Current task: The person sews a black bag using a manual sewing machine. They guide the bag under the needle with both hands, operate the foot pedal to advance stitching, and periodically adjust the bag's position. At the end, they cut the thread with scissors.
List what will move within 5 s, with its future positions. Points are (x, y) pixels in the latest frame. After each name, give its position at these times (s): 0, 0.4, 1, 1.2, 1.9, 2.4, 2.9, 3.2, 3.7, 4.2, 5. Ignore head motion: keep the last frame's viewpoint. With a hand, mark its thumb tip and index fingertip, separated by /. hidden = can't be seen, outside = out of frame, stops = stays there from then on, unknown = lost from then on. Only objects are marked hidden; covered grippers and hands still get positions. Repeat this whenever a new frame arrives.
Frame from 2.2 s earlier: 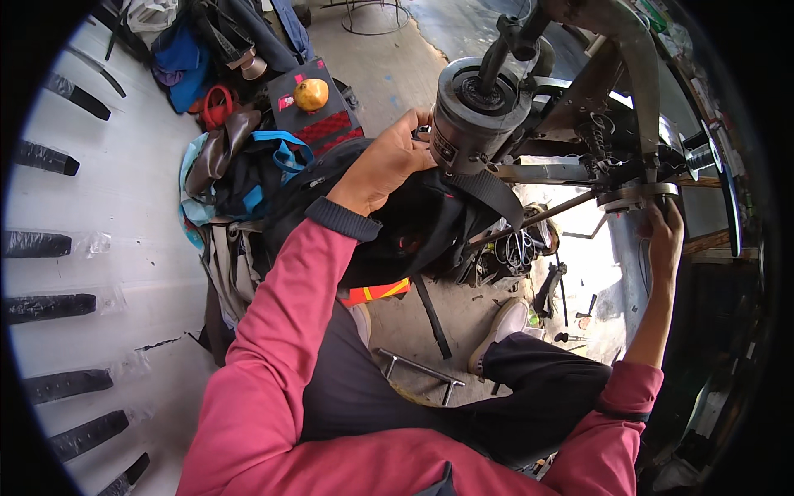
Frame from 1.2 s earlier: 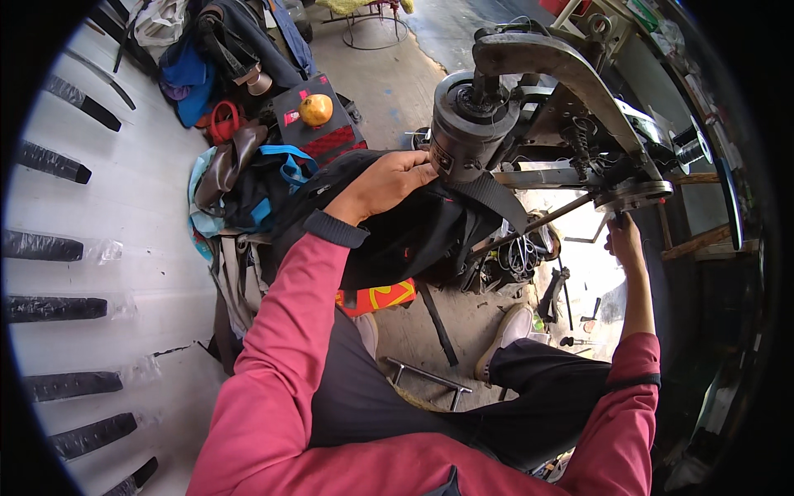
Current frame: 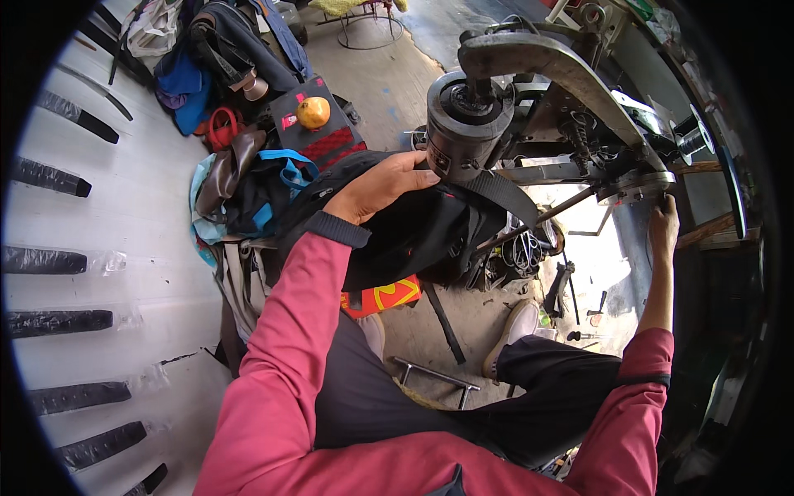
black backpack: (391, 227) (393, 228) (390, 227) (392, 228) (393, 227) (395, 225) (401, 225) (400, 225) (397, 224) (338, 212) (343, 233)
left hand: (444, 178)/(452, 166) (443, 183)/(449, 176) (424, 133)/(444, 145) (436, 139)/(454, 144) (448, 159)/(455, 169) (445, 149)/(453, 160) (442, 152)/(454, 153) (443, 146)/(452, 155) (434, 147)/(442, 140) (480, 234)/(471, 135) (449, 177)/(436, 163)
right hand: (657, 200)/(657, 198) (625, 200)/(624, 200) (601, 213)/(600, 220) (595, 211)/(598, 229) (604, 213)/(602, 215) (636, 207)/(633, 210) (665, 193)/(663, 192) (610, 213)/(610, 221) (658, 201)/(657, 200) (601, 214)/(601, 217) (633, 204)/(634, 208)

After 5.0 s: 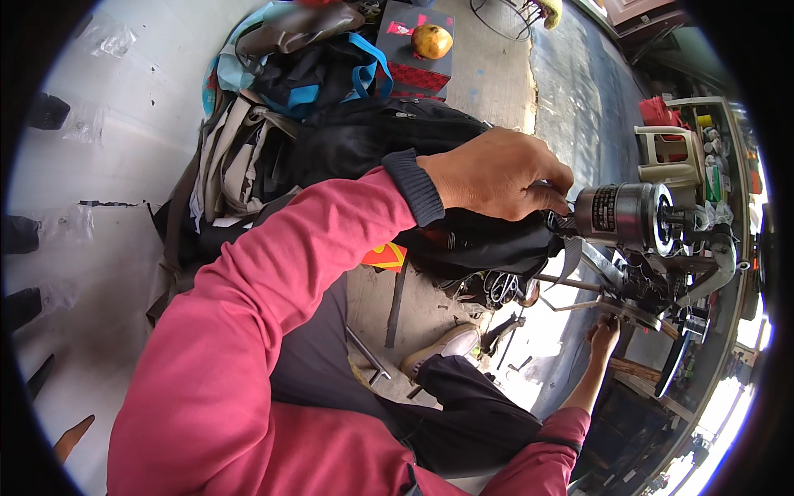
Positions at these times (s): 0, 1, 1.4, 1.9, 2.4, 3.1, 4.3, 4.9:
black backpack: (416, 180) (426, 178) (426, 177) (432, 177) (431, 176) (432, 175) (438, 188) (438, 188)
left hand: (561, 216)/(555, 194) (571, 196)/(534, 187) (565, 200)/(544, 194) (562, 198)/(544, 202) (559, 200)/(541, 205) (556, 197)/(538, 208) (553, 199)/(549, 197) (545, 198)/(545, 192)
right hand: (607, 314)/(605, 317) (595, 307)/(592, 311) (629, 322)/(627, 326) (643, 327)/(643, 326) (630, 321)/(626, 319) (643, 327)/(640, 328) stops

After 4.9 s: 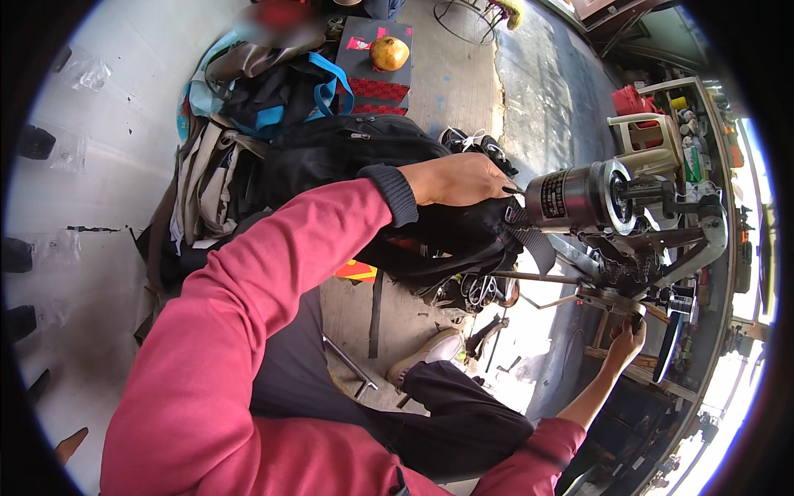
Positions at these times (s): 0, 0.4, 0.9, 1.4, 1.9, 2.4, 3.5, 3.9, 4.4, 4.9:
left hand: (506, 195)/(508, 189) (513, 187)/(488, 198) (512, 190)/(496, 202) (513, 196)/(495, 202) (512, 200)/(497, 205) (511, 202)/(498, 206) (504, 201)/(498, 205) (506, 201)/(495, 207) stops
right hand: (626, 316)/(626, 315) (583, 303)/(581, 303) (574, 302)/(572, 308) (587, 305)/(586, 307) (609, 313)/(607, 312) (625, 316)/(625, 315) (596, 305)/(593, 306) (591, 306)/(590, 307) (612, 312)/(611, 313) (629, 313)/(626, 314)

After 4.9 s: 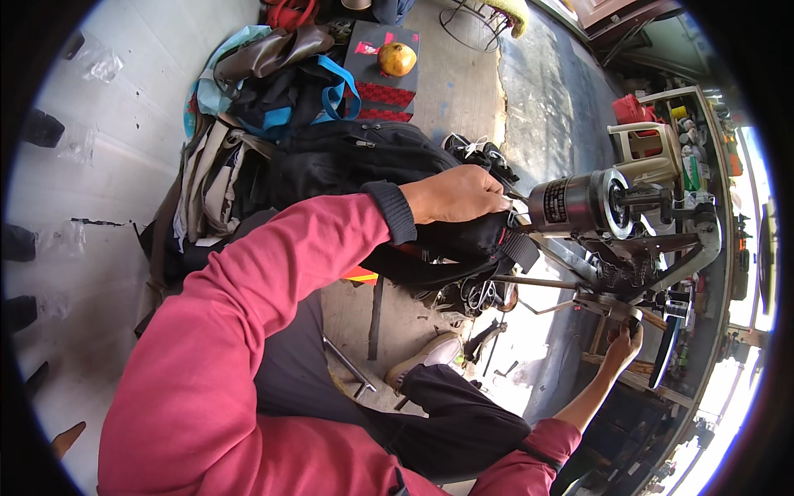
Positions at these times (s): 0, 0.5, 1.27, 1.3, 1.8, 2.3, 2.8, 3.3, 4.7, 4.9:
black backpack: (397, 192) (397, 194) (413, 201) (416, 201) (426, 209) (411, 207) (408, 219) (425, 223) (415, 217) (410, 213)
metal scissors: hidden hidden hidden hidden hidden hidden hidden hidden (476, 321) (457, 311)
left hand: (505, 207)/(496, 216) (506, 206)/(495, 214) (497, 206)/(504, 211) (498, 207)/(505, 211) (492, 209)/(499, 215) (488, 210)/(479, 216) (492, 214)/(487, 219) (478, 231)/(471, 234) (477, 220)/(485, 226) (477, 221)/(485, 225)
right hand: (626, 318)/(623, 319) (575, 307)/(572, 309) (584, 258)/(589, 248) (576, 256)/(582, 246) (546, 239)/(549, 240) (576, 299)/(603, 268) (574, 270)/(596, 264) (489, 301)/(494, 300) (473, 336)/(446, 334) (475, 321)/(428, 334)

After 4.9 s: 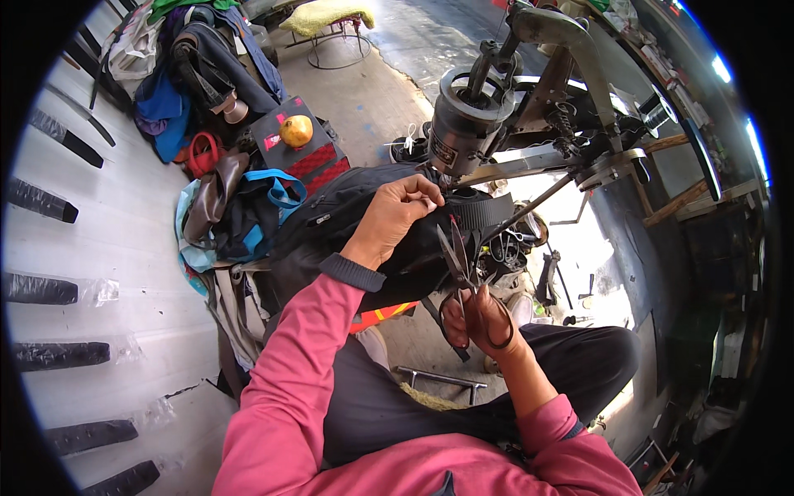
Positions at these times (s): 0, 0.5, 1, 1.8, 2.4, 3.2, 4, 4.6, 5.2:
black backpack: (378, 238) (377, 237) (379, 236) (378, 238) (381, 237) (389, 237) (386, 239) (401, 250) (399, 251)
metal scissors: (469, 283) (468, 260) (465, 255) (476, 269) (492, 258) (504, 227) (527, 230) (472, 220) (483, 237)
left hand: (433, 202)/(439, 201) (433, 202)/(439, 202) (433, 205)/(435, 203) (440, 219)/(430, 200) (434, 216)/(433, 216) (430, 217)/(430, 216) (436, 227)/(430, 222) (447, 281)/(441, 274) (448, 253)/(449, 249)
right hand: (487, 280)/(462, 317) (498, 252)/(467, 296) (492, 251)/(459, 291) (502, 273)/(459, 306) (484, 273)/(498, 281) (507, 254)/(530, 231) (522, 249)/(542, 243) (473, 244)/(482, 226) (479, 260)/(483, 247)

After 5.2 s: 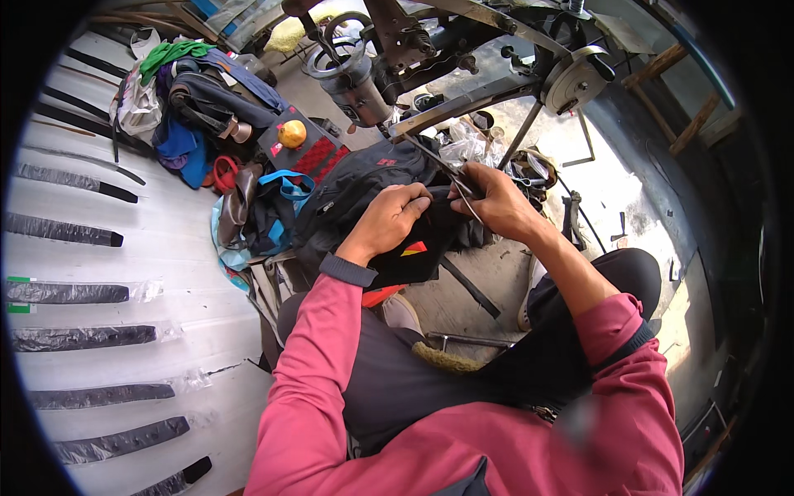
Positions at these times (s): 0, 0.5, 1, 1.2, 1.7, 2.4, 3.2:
black backpack: (378, 211) (364, 207) (360, 203) (363, 203) (360, 203) (364, 205) (370, 198)
metal scissors: (457, 181) (469, 218) (463, 230) (458, 226) (459, 234) (455, 222) (529, 226)
left hand: (424, 203)/(428, 201) (407, 204)/(417, 181) (410, 197)/(411, 170) (412, 198)/(413, 172) (405, 196)/(411, 165) (404, 201)/(415, 169) (400, 202)/(387, 211)
right hand: (457, 204)/(460, 192) (480, 217)/(466, 248) (481, 221)/(469, 273) (469, 224)/(464, 269) (477, 226)/(457, 277) (473, 207)/(470, 265) (521, 238)/(536, 242)

